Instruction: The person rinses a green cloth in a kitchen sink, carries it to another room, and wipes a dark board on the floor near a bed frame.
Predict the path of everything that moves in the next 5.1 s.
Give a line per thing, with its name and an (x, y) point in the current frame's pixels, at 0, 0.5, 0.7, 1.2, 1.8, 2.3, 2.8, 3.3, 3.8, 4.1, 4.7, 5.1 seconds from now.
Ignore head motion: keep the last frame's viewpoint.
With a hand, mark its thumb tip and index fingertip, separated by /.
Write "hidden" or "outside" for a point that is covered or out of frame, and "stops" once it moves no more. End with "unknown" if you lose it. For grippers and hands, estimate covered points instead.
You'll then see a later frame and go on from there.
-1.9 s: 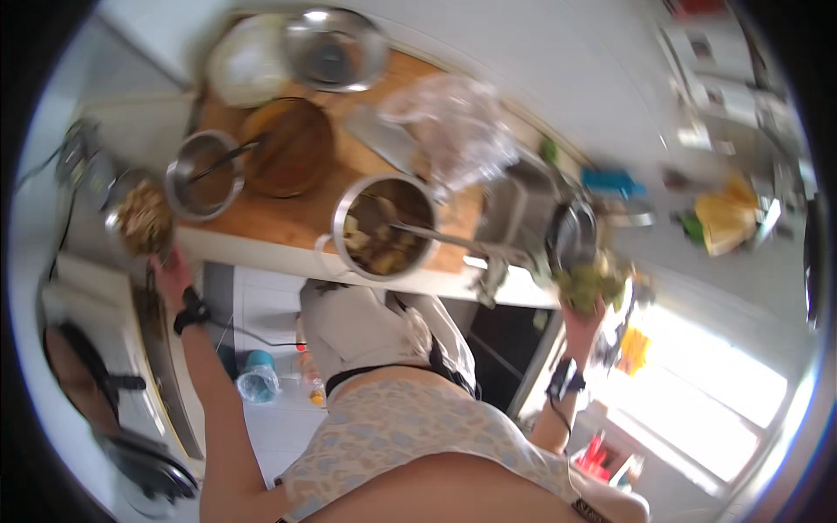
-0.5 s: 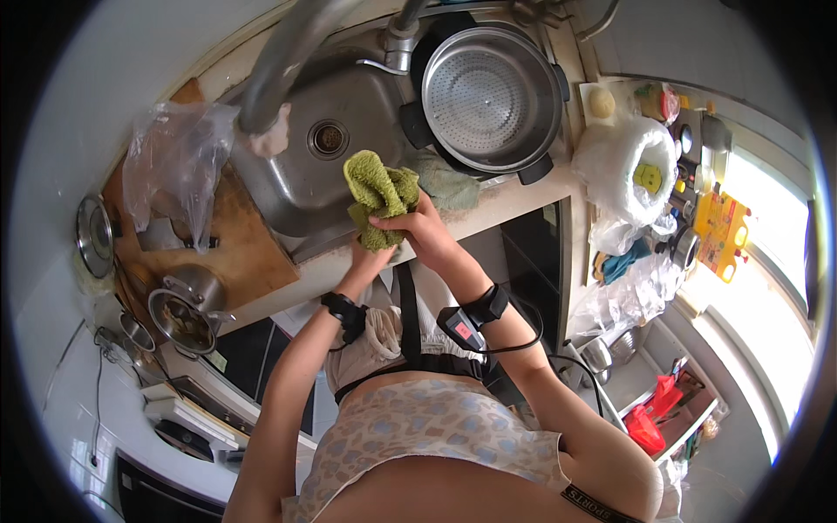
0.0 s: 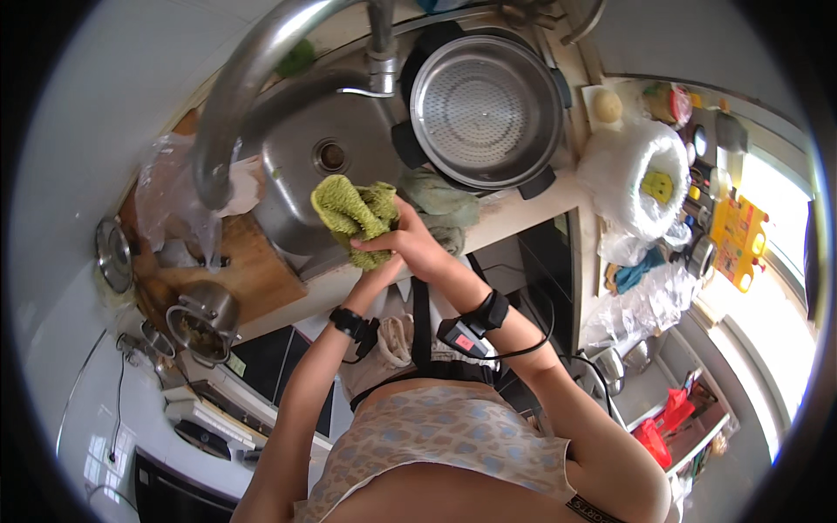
green cloth: (356, 216) (305, 213) (299, 202) (289, 215) (300, 202) (316, 159) (323, 167) (315, 166) (325, 158) (331, 154) (324, 151) (308, 144)
chrome faucet lever: (360, 92) (360, 92) (360, 92) (360, 92) (382, 89) (381, 98) stops
left hand: (404, 238)/(398, 226) (333, 222)/(318, 205) (325, 206)/(322, 190) (298, 219)/(289, 206) (314, 204)/(307, 194) (328, 168)/(314, 155) (315, 171)/(308, 158) (303, 179)/(301, 162) (328, 187)/(320, 178) (328, 183)/(324, 176) (322, 146)/(331, 138) (309, 145)/(317, 125)
right hand: (360, 244)/(359, 193) (323, 233)/(322, 192) (323, 238)/(320, 181) (356, 152)/(365, 113) (379, 112)/(376, 83) (320, 158)/(337, 147) (324, 144)/(347, 142) (348, 129)/(353, 118) (347, 139)/(355, 135) (342, 142)/(353, 140) (334, 179)/(325, 163) (372, 182)/(370, 162)

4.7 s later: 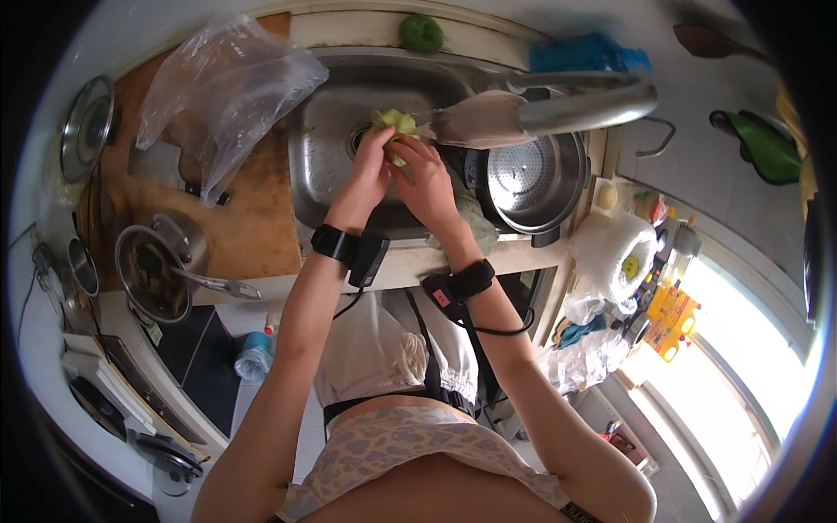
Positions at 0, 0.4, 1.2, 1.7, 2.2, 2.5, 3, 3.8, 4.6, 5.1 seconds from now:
green cloth: (396, 133) (382, 119) (380, 139) (392, 127) (377, 99) hidden hidden (351, 88) (373, 102) (388, 126)
grey-green rag: (446, 243) (446, 243) (446, 243) (442, 237) (512, 321) (544, 448) hidden hidden hidden hidden
left hand: (394, 128)/(401, 125) (388, 120)/(397, 107) (365, 131)/(367, 116) (385, 110)/(391, 96) (346, 96)/(362, 78) (381, 84)/(392, 54) (433, 73)/(439, 50) (339, 71)/(348, 58) (365, 61)/(369, 59) (372, 98)/(377, 88)
right hand: (399, 165)/(397, 145) (422, 183)/(427, 164) (350, 230)/(356, 215) (443, 264)/(460, 252) (517, 357)/(514, 351) (541, 460)/(546, 457) outside outside (552, 510)/(547, 508) (453, 276)/(471, 264)

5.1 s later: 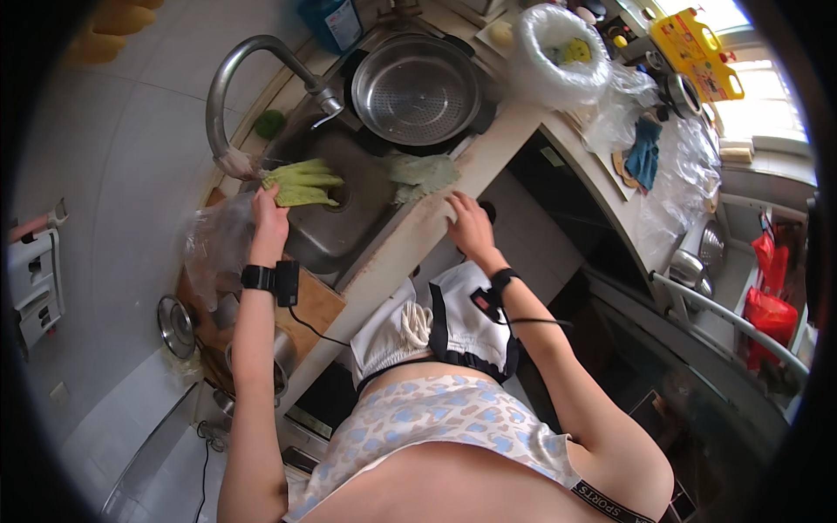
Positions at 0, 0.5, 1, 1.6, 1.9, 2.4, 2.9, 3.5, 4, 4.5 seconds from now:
green cloth: (302, 183) (294, 200) (296, 200) (296, 196) (303, 190) (305, 190) (307, 190) (321, 178) (344, 174) (330, 199)
pale green rag: (421, 175) (423, 184) (643, 149) (634, 155) (634, 155) hidden hidden hidden hidden hidden
clear plastic bag: (217, 248) (217, 248) (217, 248) (217, 248) (217, 248) (217, 248) (217, 248) (217, 248) (184, 269) (649, 108)
left hand: (273, 184)/(275, 175) (265, 206)/(264, 199) (255, 210)/(259, 204) (270, 204)/(268, 197) (286, 205)/(282, 195) (301, 194)/(298, 184) (314, 186)/(311, 177) (329, 171)/(323, 166) (330, 177)/(327, 168) (315, 199)/(309, 191)
right hand: (454, 218)/(455, 197) (456, 184)/(456, 171) (661, 165)/(669, 161) (541, 170)/(539, 162) (455, 165)/(446, 154) (353, 148)/(345, 139) (336, 139)/(328, 132) (266, 265)/(261, 258) (208, 237)/(184, 214) (727, 175)/(725, 166)

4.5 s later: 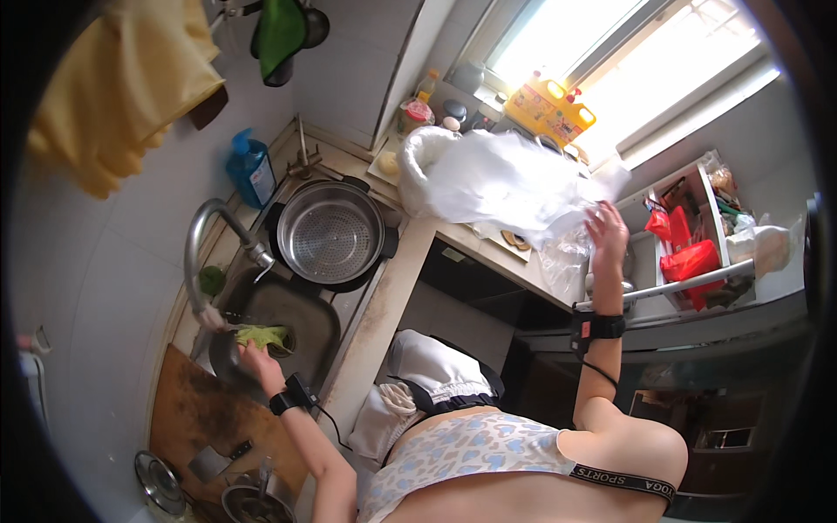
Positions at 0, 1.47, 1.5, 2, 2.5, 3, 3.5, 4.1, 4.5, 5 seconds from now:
green cloth: (262, 337) (239, 321) (239, 320) (236, 327) (231, 334) (244, 324) (248, 338) (253, 337) (250, 346) (240, 312)
clear plastic bag: (517, 187) hidden hidden hidden hidden hidden hidden hidden (483, 311) (483, 311)
left hand: (248, 338)/(242, 331) (235, 325)/(232, 317) (235, 325)/(232, 316) (231, 335)/(231, 323) (227, 339)/(225, 327) (239, 327)/(240, 320) (267, 338)/(265, 336) (251, 344)/(245, 333) (235, 349)/(239, 341) (235, 332)/(238, 324)
right hand: (605, 206)/(602, 199) (271, 267)/(257, 254) (267, 268)/(254, 254) (261, 276)/(257, 273) (259, 320)/(269, 329) (245, 298)/(246, 299) (235, 307)/(238, 311) (263, 308)/(271, 311) (247, 317)/(249, 317) (258, 334)/(254, 323)

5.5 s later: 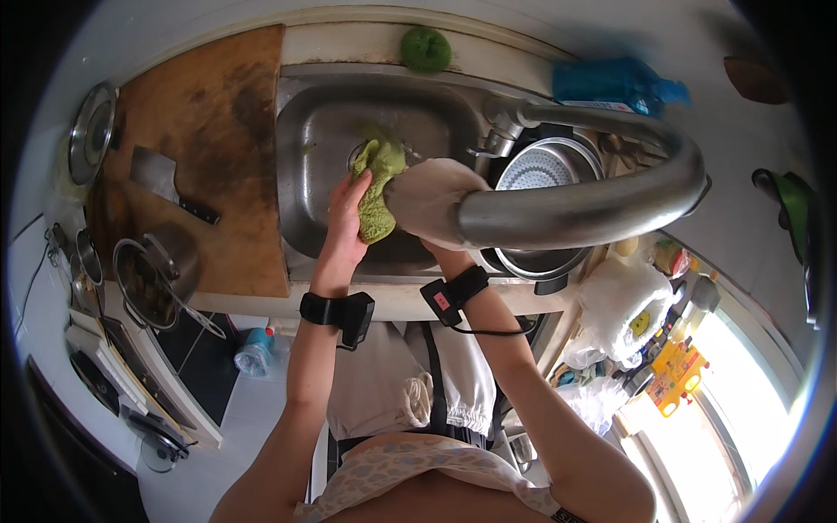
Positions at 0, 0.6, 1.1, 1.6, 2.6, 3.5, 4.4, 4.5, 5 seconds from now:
green cloth: (377, 187) (376, 184) (377, 188) (382, 186) (409, 180) (406, 161) (414, 170) (411, 172) (404, 180)
left hand: (364, 171)/(384, 167) (343, 190)/(351, 180) (351, 201)/(352, 187) (346, 201)/(359, 184) (378, 191)/(390, 176) (433, 197)/(407, 155) (392, 208)/(375, 172) (388, 211)/(372, 176) (379, 231)/(367, 202)
right hand: (402, 199)/(403, 175) (409, 172)/(421, 142) (422, 167)/(422, 142) (453, 165)/(446, 142) (465, 186)/(461, 154) (435, 169)/(433, 165) (475, 158)/(479, 145) (465, 159)/(475, 143) (443, 172)/(451, 151)

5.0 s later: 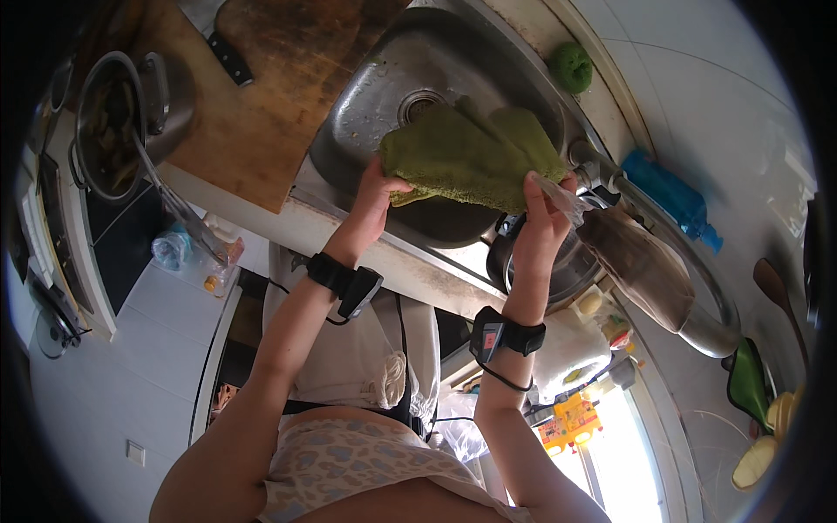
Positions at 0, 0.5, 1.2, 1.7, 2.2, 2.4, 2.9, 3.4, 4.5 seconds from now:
green cloth: (473, 157) (497, 169) (497, 123) (493, 140) (476, 138) (472, 140) (476, 138) (499, 161) (529, 166)
left hand: (408, 187)/(407, 150) (471, 174)/(464, 156) (515, 162)/(501, 123) (500, 156)/(503, 138) (464, 125)/(463, 112) (471, 131)/(473, 116) (469, 129)/(475, 111) (474, 117)/(478, 112) (482, 144)/(500, 130)
right hand: (529, 179)/(544, 165) (511, 203)/(535, 182) (529, 166)/(531, 160) (515, 168)/(525, 165) (493, 152)/(502, 150) (500, 149)/(500, 144) (498, 154)/(500, 140) (544, 170)/(543, 159) (598, 211)/(594, 191)

